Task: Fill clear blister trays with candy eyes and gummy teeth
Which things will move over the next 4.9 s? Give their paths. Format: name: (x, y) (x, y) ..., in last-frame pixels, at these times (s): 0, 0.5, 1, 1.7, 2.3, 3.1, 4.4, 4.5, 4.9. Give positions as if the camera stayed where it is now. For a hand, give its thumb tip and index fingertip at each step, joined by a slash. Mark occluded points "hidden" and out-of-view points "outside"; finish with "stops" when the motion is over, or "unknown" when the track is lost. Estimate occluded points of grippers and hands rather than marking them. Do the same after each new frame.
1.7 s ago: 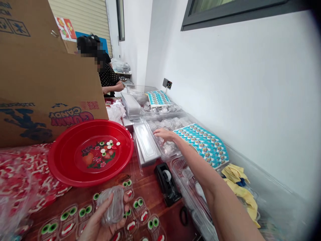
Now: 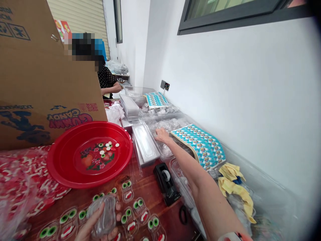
stack of clear plastic lids: hidden (99, 224) (105, 204) (116, 206) (118, 184) (118, 188) (147, 209) (139, 221) outside
small bunch of clear plastic lids: hidden (169, 131) (148, 151) (121, 173) (135, 199) hidden hidden hidden hidden
clear plastic lid: hidden hidden hidden hidden hidden hidden (165, 137) (167, 135) (148, 216)
right hand: (155, 139)/(156, 134) (165, 132)/(166, 132) (149, 157)/(145, 152) (130, 181)/(119, 177) (131, 202)/(119, 168) (158, 139)/(159, 135) (161, 139)/(168, 140) (162, 139)/(168, 140) (145, 219)/(149, 212)

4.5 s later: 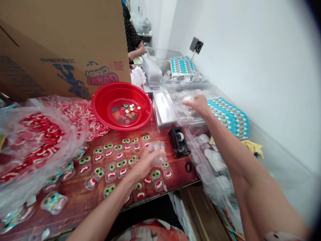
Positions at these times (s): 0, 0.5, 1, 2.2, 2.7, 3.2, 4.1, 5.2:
stack of clear plastic lids: (157, 153) (114, 176) (107, 207) (44, 239) (47, 222) (49, 207) (34, 236) (34, 236)
small bunch of clear plastic lids: hidden hidden hidden (58, 232) (68, 226) (68, 226) hidden hidden
clear plastic lid: (188, 100) (161, 157) (160, 156) hidden (141, 167) (151, 169) (82, 221) (103, 217)
left hand: (164, 153)/(164, 146) (115, 175)/(120, 168) (109, 204)/(118, 195) (52, 236)/(54, 227) unknown
right hand: (182, 104)/(188, 106) (159, 159)/(163, 156) (159, 161)/(161, 158) (72, 212)/(66, 208) (137, 171)/(137, 168) (148, 166)/(152, 159) (95, 226)/(84, 233) (98, 220)/(102, 218)

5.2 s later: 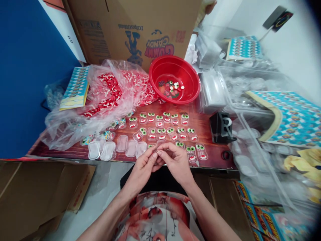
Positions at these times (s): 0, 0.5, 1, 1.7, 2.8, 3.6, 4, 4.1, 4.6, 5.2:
clear plastic lid: (159, 153) (156, 152) (158, 152) (156, 153) (158, 152) (164, 163) (159, 153) (163, 154) (204, 164) (204, 151)
left hand: (160, 154)/(161, 146) (159, 153)/(161, 155) (159, 153)/(161, 156) (159, 153)/(160, 153) (152, 147)/(152, 145) (160, 161)/(157, 166) (155, 153)/(152, 158) (157, 155)/(155, 159) (201, 170)/(198, 175) (197, 145)/(198, 143)
right hand: (158, 151)/(158, 153) (157, 151)/(158, 153) (159, 148)/(161, 150) (157, 150)/(160, 150) (163, 154)/(163, 155) (169, 150)/(167, 148) (167, 153)/(168, 156) (169, 154)/(169, 157) (198, 168)/(196, 160) (200, 152)/(205, 149)

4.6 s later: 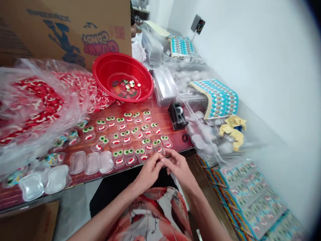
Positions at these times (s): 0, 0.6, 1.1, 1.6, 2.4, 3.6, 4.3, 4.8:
clear plastic lid: (161, 155) (165, 142) (166, 140) (166, 140) (169, 141) stops
clear plastic lid: (106, 161) (106, 161) (106, 161) (106, 161) (106, 161) (108, 163) (122, 155) (124, 156)
left hand: (163, 160)/(163, 166) (160, 138)/(162, 136) (162, 135)/(162, 137) (162, 135)/(162, 135) (164, 135)/(166, 135) (98, 172)/(100, 167) (118, 156)/(118, 141) (123, 160)/(124, 142)
right hand: (161, 160)/(160, 153) (166, 143)/(169, 139) (167, 142)/(169, 138) (167, 141)/(169, 136) (169, 143)/(170, 136) (110, 154)/(107, 154) (124, 147)/(122, 144) (121, 155)/(124, 154)

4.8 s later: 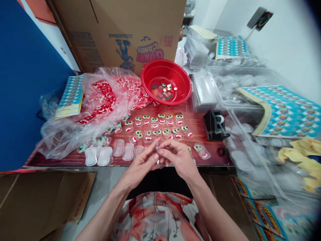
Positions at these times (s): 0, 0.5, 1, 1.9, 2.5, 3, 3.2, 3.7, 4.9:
clear plastic lid: (158, 153) (157, 152) (157, 151) (153, 154) (151, 157) (156, 158) (165, 158) (187, 145) (188, 130)
left hand: (158, 155)/(158, 140) (159, 157)/(158, 140) (159, 155)/(158, 140) (154, 153)/(155, 145) (153, 156)/(149, 140) (158, 159)/(152, 140) (155, 151)/(153, 141) (186, 138)/(180, 143) (184, 127)/(184, 129)
right hand: (159, 151)/(160, 151) (157, 151)/(159, 151) (157, 151)/(158, 151) (156, 153)/(155, 151) (153, 155)/(153, 156) (159, 158)/(161, 162) (171, 153)/(173, 157) (192, 142)/(192, 145) (189, 132)/(190, 130)

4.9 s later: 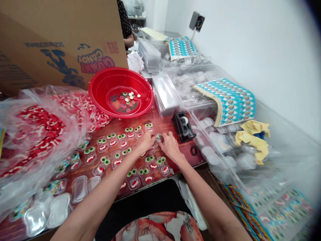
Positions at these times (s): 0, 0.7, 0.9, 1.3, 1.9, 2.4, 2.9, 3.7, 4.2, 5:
clear plastic lid: (159, 140) (164, 139) stops
blister tray with candy eyes and teeth: (159, 140) (164, 139) (167, 140) (165, 139) stops
left hand: (154, 138)/(155, 139) (159, 135)/(157, 135) (162, 134)/(159, 133) (165, 145)/(164, 149) (170, 150)/(169, 152) (171, 151)/(169, 150) (171, 152)/(170, 148) (164, 163)/(159, 162) (155, 161)/(160, 159) (157, 160)/(158, 162)
right hand: (160, 142)/(161, 139) (163, 144)/(164, 138) (170, 143)/(170, 134) (178, 160)/(176, 150) (178, 161)/(175, 150) (179, 160)/(174, 149) (178, 160)/(174, 151) (165, 173)/(160, 169) (161, 172)/(167, 167) (160, 173)/(164, 163)

